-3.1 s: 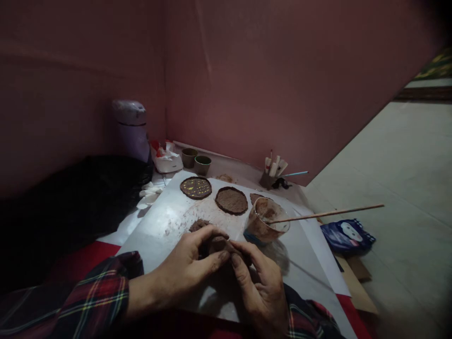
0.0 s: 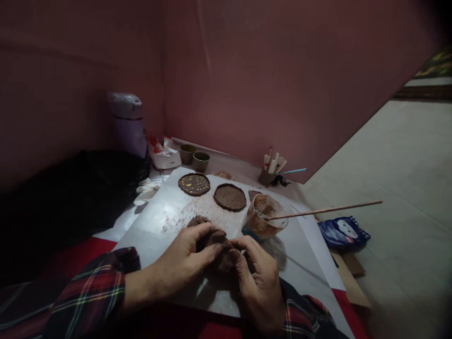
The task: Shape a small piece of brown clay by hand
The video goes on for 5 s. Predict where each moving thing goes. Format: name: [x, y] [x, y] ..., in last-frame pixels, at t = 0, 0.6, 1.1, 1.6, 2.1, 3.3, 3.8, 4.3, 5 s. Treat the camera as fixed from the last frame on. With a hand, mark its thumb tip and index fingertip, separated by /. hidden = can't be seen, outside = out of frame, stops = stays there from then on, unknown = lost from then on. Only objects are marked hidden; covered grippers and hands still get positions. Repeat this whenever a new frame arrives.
small piece of brown clay: [222, 250] [221, 254] [225, 247] [224, 253] [223, 253] [219, 250] [224, 240] [225, 248] [221, 253]
left hand: [227, 245]/[229, 246] [224, 252]/[235, 243] [231, 262]/[236, 239] [229, 266]/[230, 253] [227, 266]/[228, 252] [228, 265]/[228, 241] [227, 248]/[227, 232] [224, 238]/[229, 229] [220, 250]/[229, 240]
right hand: [233, 248]/[225, 251] [231, 253]/[223, 251] [240, 243]/[235, 241] [236, 247]/[234, 237] [239, 248]/[232, 237] [228, 247]/[223, 250] [246, 234]/[232, 244] [242, 241]/[231, 232] [223, 253]/[226, 243]

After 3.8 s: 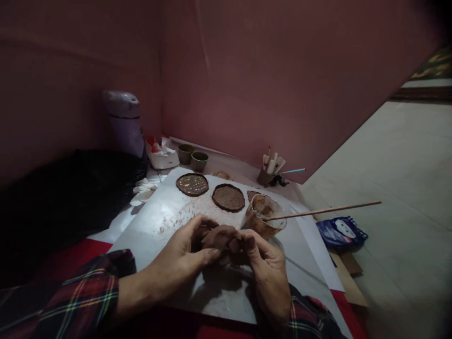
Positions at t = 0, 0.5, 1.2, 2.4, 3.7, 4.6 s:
small piece of brown clay: [222, 241] [223, 250] [219, 255] [221, 237] [220, 253] [224, 239]
left hand: [225, 250]/[225, 233] [222, 240]/[227, 230] [217, 252]/[227, 241] [224, 246]/[230, 230] [219, 257]/[233, 247] [225, 253]/[223, 215]
right hand: [244, 235]/[230, 245] [240, 243]/[229, 233] [221, 255]/[224, 244] [235, 239]/[234, 235] [224, 255]/[227, 249] [236, 239]/[235, 238]

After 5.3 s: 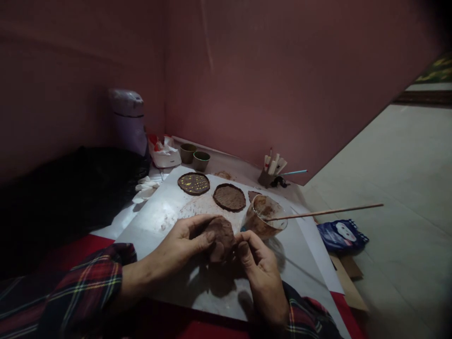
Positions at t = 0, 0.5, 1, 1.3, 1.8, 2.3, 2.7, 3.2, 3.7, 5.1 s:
small piece of brown clay: [220, 238] [220, 248] [221, 248] [222, 248] [224, 242] [224, 235] [221, 232] [222, 241] [223, 243] [226, 246]
left hand: [222, 233]/[230, 228] [220, 243]/[226, 225] [217, 245]/[228, 227] [222, 246]/[233, 231] [225, 244]/[225, 216] [226, 251]/[228, 230] [223, 239]/[223, 219] [223, 252]/[230, 230] [219, 251]/[228, 226] [224, 252]/[233, 234]
right hand: [238, 241]/[231, 250] [224, 253]/[229, 249] [220, 253]/[222, 249] [223, 250]/[219, 247] [232, 240]/[228, 235] [229, 241]/[230, 237] [236, 240]/[227, 236] [228, 253]/[232, 249] [221, 251]/[222, 239] [230, 245]/[227, 235]

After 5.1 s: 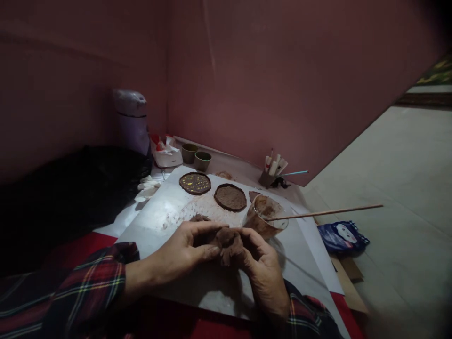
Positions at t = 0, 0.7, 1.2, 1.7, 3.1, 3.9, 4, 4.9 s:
left hand: [225, 250]/[235, 233] [231, 245]/[233, 225] [225, 239]/[230, 226] [227, 252]/[229, 232] [225, 248]/[226, 233] [233, 246]/[234, 224] [234, 252]/[234, 227] [228, 255]/[236, 237]
right hand: [231, 244]/[228, 234] [240, 237]/[236, 240] [236, 241]/[232, 240] [223, 251]/[229, 251] [219, 255]/[230, 252] [232, 239]/[231, 238] [235, 240]/[231, 239] [228, 248]/[231, 243]

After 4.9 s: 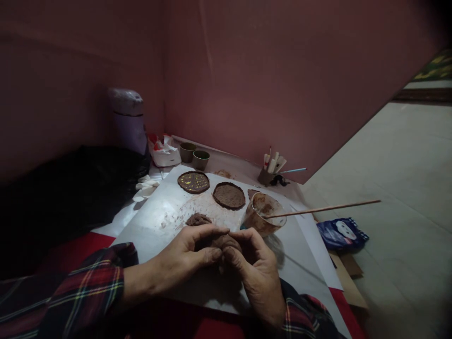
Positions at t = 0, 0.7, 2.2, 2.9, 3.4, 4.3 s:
small piece of brown clay: [223, 248] [225, 236] [221, 239] [223, 245] [221, 245] [220, 236]
left hand: [226, 252]/[235, 235] [229, 244]/[227, 224] [224, 235]/[228, 225] [224, 247]/[229, 230] [229, 260]/[235, 230] [220, 224]/[226, 222]
right hand: [226, 245]/[229, 241] [249, 228]/[237, 230] [239, 241]/[227, 229] [225, 250]/[228, 239] [227, 243]/[231, 242] [231, 240]/[232, 240]

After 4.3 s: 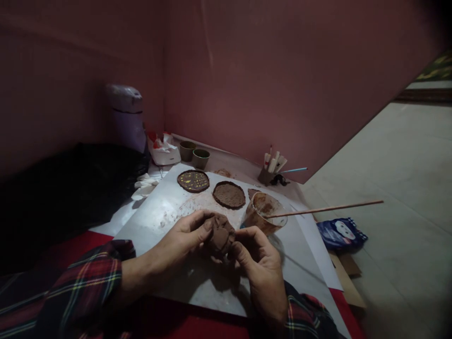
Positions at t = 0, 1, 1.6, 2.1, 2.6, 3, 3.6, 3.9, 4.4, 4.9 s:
small piece of brown clay: [220, 235] [219, 245] [225, 232] [222, 246] [217, 244] [221, 239] [221, 243] [219, 246] [225, 238] [219, 241]
left hand: [219, 223]/[226, 221] [224, 240]/[231, 225] [228, 237]/[230, 220] [223, 235]/[226, 231] [223, 245]/[225, 242] [224, 233]/[226, 214] [222, 239]/[227, 230] [224, 246]/[230, 236] [226, 239]/[228, 220] [219, 229]/[227, 226]
right hand: [231, 240]/[232, 240] [221, 247]/[225, 242] [231, 238]/[232, 238] [237, 238]/[229, 230] [221, 243]/[221, 240] [231, 237]/[229, 238] [236, 238]/[231, 232] [223, 244]/[225, 241] [235, 236]/[234, 238] [238, 237]/[231, 241]

